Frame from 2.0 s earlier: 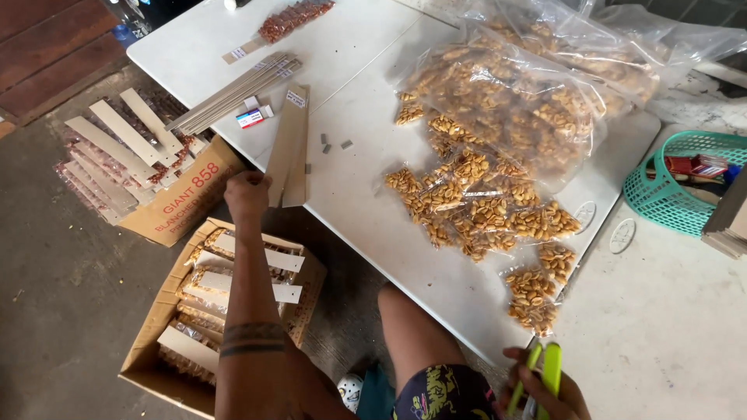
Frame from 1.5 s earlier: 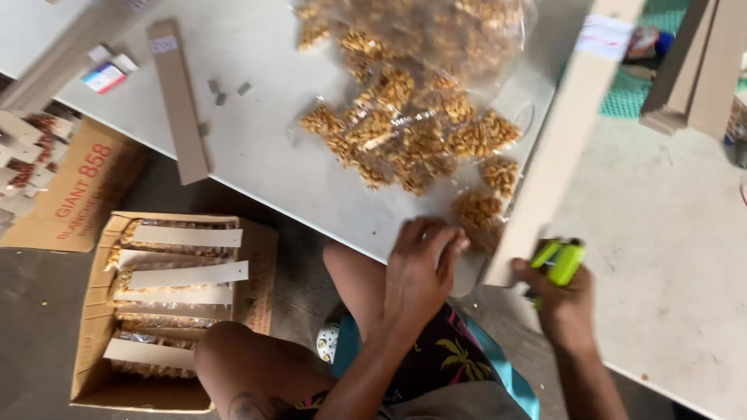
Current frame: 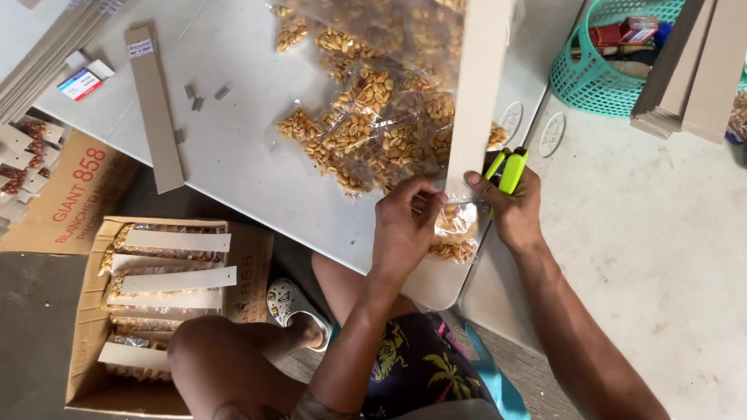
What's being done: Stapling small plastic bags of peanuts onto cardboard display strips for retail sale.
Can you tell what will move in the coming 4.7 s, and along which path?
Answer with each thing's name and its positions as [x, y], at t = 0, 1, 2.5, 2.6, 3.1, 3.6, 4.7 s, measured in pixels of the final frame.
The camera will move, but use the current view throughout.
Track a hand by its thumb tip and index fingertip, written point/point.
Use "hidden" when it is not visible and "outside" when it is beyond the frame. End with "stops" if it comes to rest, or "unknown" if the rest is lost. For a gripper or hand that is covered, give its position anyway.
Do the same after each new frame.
labelled cardboard display strip: [479, 82] [473, 112] [473, 118] [477, 107] [482, 91] [451, 98] [449, 100]
lime green stapler: [508, 170] [497, 184] [513, 164] [525, 156] [514, 156] [496, 168] [495, 171]
small bag of peanuts: [453, 236] [447, 241] [463, 228] [476, 221] [460, 205] [456, 221] [454, 246]
small bag of peanuts: hidden hidden hidden hidden [431, 278] [381, 232] [453, 217]
left hand: [443, 193]/[437, 190] [439, 202]/[435, 199] [442, 211]/[439, 209] [456, 204]/[453, 194] [422, 282]/[422, 269] [367, 214]/[377, 206] [446, 187]/[435, 174]
right hand: [469, 173]/[479, 176] [462, 202]/[470, 189] [520, 133]/[499, 136] [477, 164]/[497, 146] [472, 167]/[493, 148] [457, 181]/[474, 164] [461, 181]/[476, 163]

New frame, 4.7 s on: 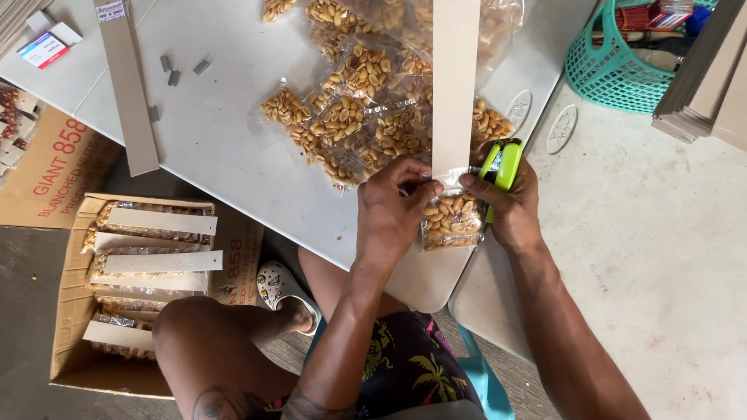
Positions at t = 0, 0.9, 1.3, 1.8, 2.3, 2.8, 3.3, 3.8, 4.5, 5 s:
labelled cardboard display strip: [454, 87] [527, 79] [452, 76] [472, 63] [448, 65] [445, 76] [452, 75] [493, 71] [453, 67] [448, 71]
lime green stapler: [500, 170] [509, 157] [486, 145] [499, 150] [493, 140] [496, 146] [502, 145] [491, 125] [485, 138] [486, 130]
small bag of peanuts: [451, 212] [444, 213] [440, 213] [447, 215] [444, 212] [445, 227] [444, 227] [442, 231] [439, 227] [437, 225]
small bag of peanuts: hidden hidden hidden [389, 153] [364, 139] [446, 195] [445, 196] [443, 209] [441, 198] [439, 194]
left hand: [444, 187]/[433, 171] [450, 203]/[451, 201] [354, 142]/[337, 123] [395, 179]/[407, 146] [340, 123]/[350, 119] [432, 165]/[422, 152] [438, 166]/[429, 158] [439, 186]/[438, 177] [380, 202]/[376, 144] [389, 154]/[387, 146]
right hand: [462, 179]/[479, 160] [546, 112]/[510, 114] [446, 161]/[464, 133] [457, 164]/[479, 146] [450, 158]/[472, 134] [451, 159]/[473, 138] [477, 138]/[490, 128] [499, 69]/[497, 95] [448, 144]/[467, 122] [448, 138]/[467, 119]

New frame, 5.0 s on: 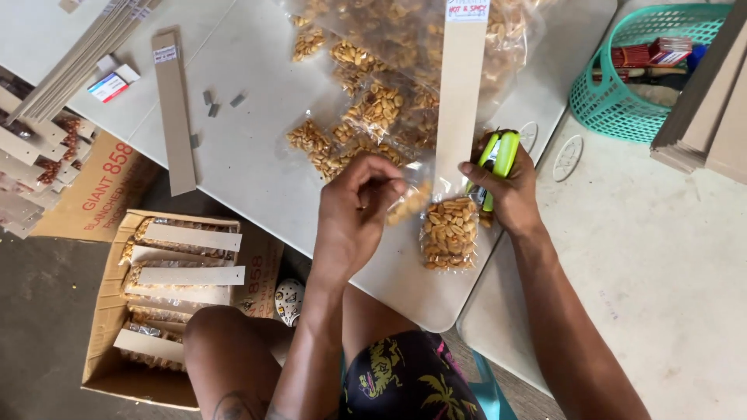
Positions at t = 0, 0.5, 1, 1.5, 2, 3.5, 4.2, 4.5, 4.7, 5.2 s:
labelled cardboard display strip: [459, 107] [457, 113] [461, 105] [471, 113] [448, 115] [454, 118] [459, 120] [449, 119] stops
lime green stapler: [495, 161] [498, 165] [531, 150] [526, 138] [481, 160] [491, 159] [488, 131] stops
small bag of peanuts: [448, 262] [450, 263] [449, 258] [457, 267] [445, 273] [447, 271] [459, 279] [446, 268] [446, 265] [446, 262]
small bag of peanuts: [448, 249] [450, 250] [450, 246] [460, 256] [446, 259] [447, 257] [458, 264] [446, 252] [447, 249] [446, 246]
small bag of peanuts: [451, 219] [450, 238] [451, 235] [463, 245] [446, 243] [448, 242] [457, 248] [446, 238] [446, 233] [445, 231]
small bag of peanuts: [407, 198] [452, 205] [457, 200] [474, 214] [446, 214] [448, 228] [456, 232] [444, 222] [447, 218] [445, 215]
small bag of peanuts: hidden hidden hidden hidden [370, 196] [450, 195] [455, 207] [443, 193] stops
small bag of peanuts: hidden hidden hidden hidden hidden hidden hidden [392, 178] [390, 185] [389, 161]
left hand: [403, 183]/[400, 176] [440, 175]/[429, 160] [443, 173]/[435, 168] [455, 187]/[448, 181] [381, 225]/[372, 180] [441, 160]/[435, 152] [446, 175]/[442, 173] [405, 188]/[391, 156] [391, 224]/[387, 184] [377, 144]/[377, 145]
right hand: [459, 168]/[477, 150] [456, 173]/[476, 153] [566, 118]/[535, 125] [568, 91]/[515, 105] [440, 176]/[453, 165] [454, 158]/[465, 151] [499, 82]/[476, 119] [450, 152]/[464, 143] [451, 143]/[468, 132] [445, 139]/[463, 132]

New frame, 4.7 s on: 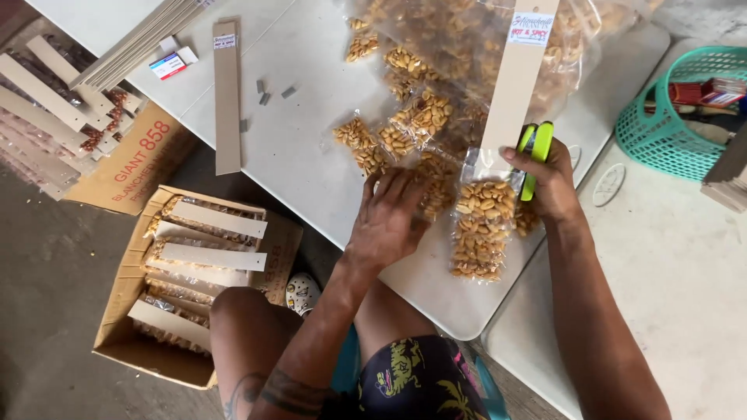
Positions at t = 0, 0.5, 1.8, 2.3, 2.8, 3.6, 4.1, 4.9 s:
labelled cardboard display strip: [504, 126] [499, 126] [542, 126] [569, 125] [488, 168] [499, 157] [492, 150] [503, 161]
lime green stapler: [535, 152] [532, 148] [577, 127] [634, 162] [529, 153] [536, 157] [536, 153] [585, 142]
small bag of peanuts: [476, 271] [478, 267] [483, 266] [482, 288] [482, 307] [485, 307] stops
small bag of peanuts: [479, 255] [480, 252] [486, 253] [485, 273] [483, 291] stops
small bag of peanuts: [480, 240] [481, 237] [491, 243] [487, 261] [484, 275] stops
small bag of peanuts: [482, 225] [482, 222] [496, 231] [490, 246] [484, 258] [488, 260] [485, 256] [489, 262]
small bag of peanuts: [486, 197] [485, 196] [503, 219] [493, 229] [485, 237] [489, 242] [486, 234] [489, 245]
small bag of peanuts: [430, 187] [439, 162] [518, 195] [527, 226] [486, 209] [492, 227] [488, 220] [490, 228]
small bag of peanuts: hidden hidden [403, 195] [403, 195] [424, 220] [504, 198] [495, 193] [496, 199]
left hand: [424, 225]/[427, 185] [431, 144]/[429, 145] [515, 161]/[506, 153] [530, 191]/[525, 175] [449, 248]/[427, 204] [500, 167]/[490, 156] [484, 164]/[476, 151] [496, 169]/[484, 165]
right hand: [496, 153]/[514, 145] [492, 148]/[510, 143] [632, 84]/[619, 107] [572, 187]/[593, 174] [486, 163]/[505, 148] [523, 137]/[519, 144] [493, 162]/[515, 146] [636, 107]/[595, 115]

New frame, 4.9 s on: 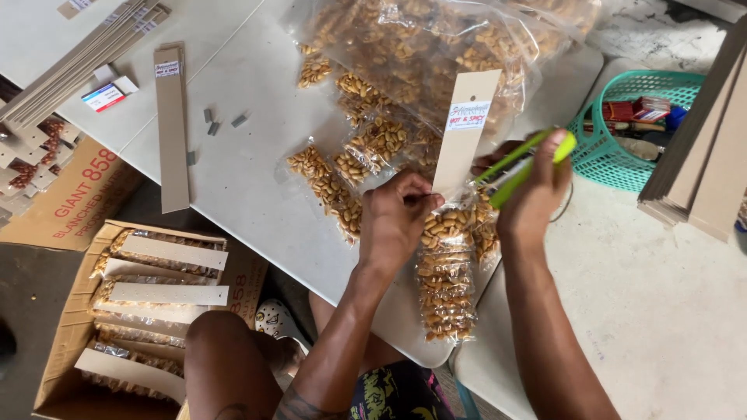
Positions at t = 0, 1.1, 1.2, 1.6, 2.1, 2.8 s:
labelled cardboard display strip: [452, 187] [440, 201] [436, 204] [440, 183] [435, 187] [457, 175]
lime green stapler: [525, 166] [475, 175] [476, 173] [478, 175] [474, 176] [488, 148]
small bag of peanuts: [449, 333] [448, 353] [448, 355] [449, 357] [449, 355] [457, 356]
small bag of peanuts: [448, 317] [448, 336] [448, 339] [447, 341] [447, 339] [456, 339]
small bag of peanuts: [447, 303] [446, 320] [446, 322] [445, 324] [446, 323] [454, 323]
small bag of peanuts: [446, 288] [444, 301] [445, 302] [444, 303] [444, 302] [452, 304]
small bag of peanuts: [447, 225] [442, 237] [442, 239] [444, 249] [441, 250] [449, 250]
small bag of peanuts: [343, 210] [349, 223] [385, 228] [446, 216] [441, 221] [450, 224]
left hand: [446, 195]/[434, 191] [334, 214]/[333, 205] [376, 202]/[375, 199] [433, 194]/[427, 189] [434, 196]/[424, 190] [447, 203]/[444, 199]
right hand: [566, 133]/[532, 140] [447, 183]/[459, 168] [444, 184]/[456, 166] [440, 189]/[456, 168] [438, 196]/[453, 169] [486, 112]/[473, 124]

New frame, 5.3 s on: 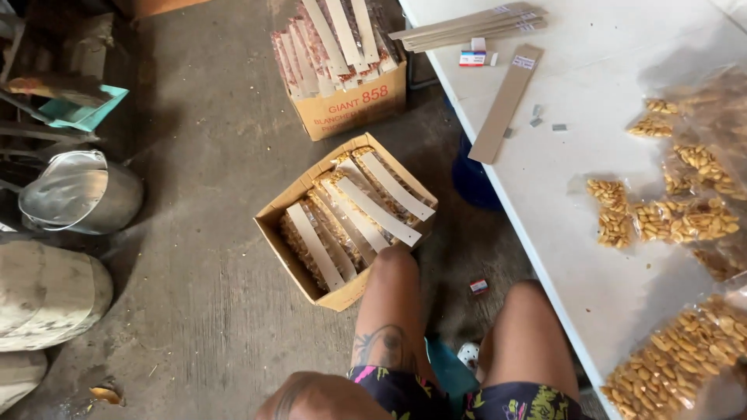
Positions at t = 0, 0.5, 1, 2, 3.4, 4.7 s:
labelled cardboard display strip: hidden hidden outside outside outside [727, 290]
small bag of peanuts: hidden hidden hidden [630, 417] outside outside
small bag of peanuts: hidden hidden hidden [640, 406] [651, 412] [614, 411]
small bag of peanuts: hidden hidden hidden [649, 394] [658, 401] [623, 398]
small bag of peanuts: hidden hidden hidden [659, 381] [667, 386] [635, 383]
small bag of peanuts: hidden hidden hidden [671, 365] [678, 371] [648, 366]
small bag of peanuts: hidden hidden hidden [682, 352] [688, 360] [661, 352]
small bag of peanuts: hidden hidden hidden [693, 341] [700, 350] [674, 340]
small bag of peanuts: hidden hidden hidden [703, 331] [713, 340] [687, 328]
small bag of peanuts: [614, 228] [614, 228] [614, 228] [704, 314] [715, 325] [691, 312]
small bag of peanuts: hidden hidden hidden hidden [677, 226] [630, 221]

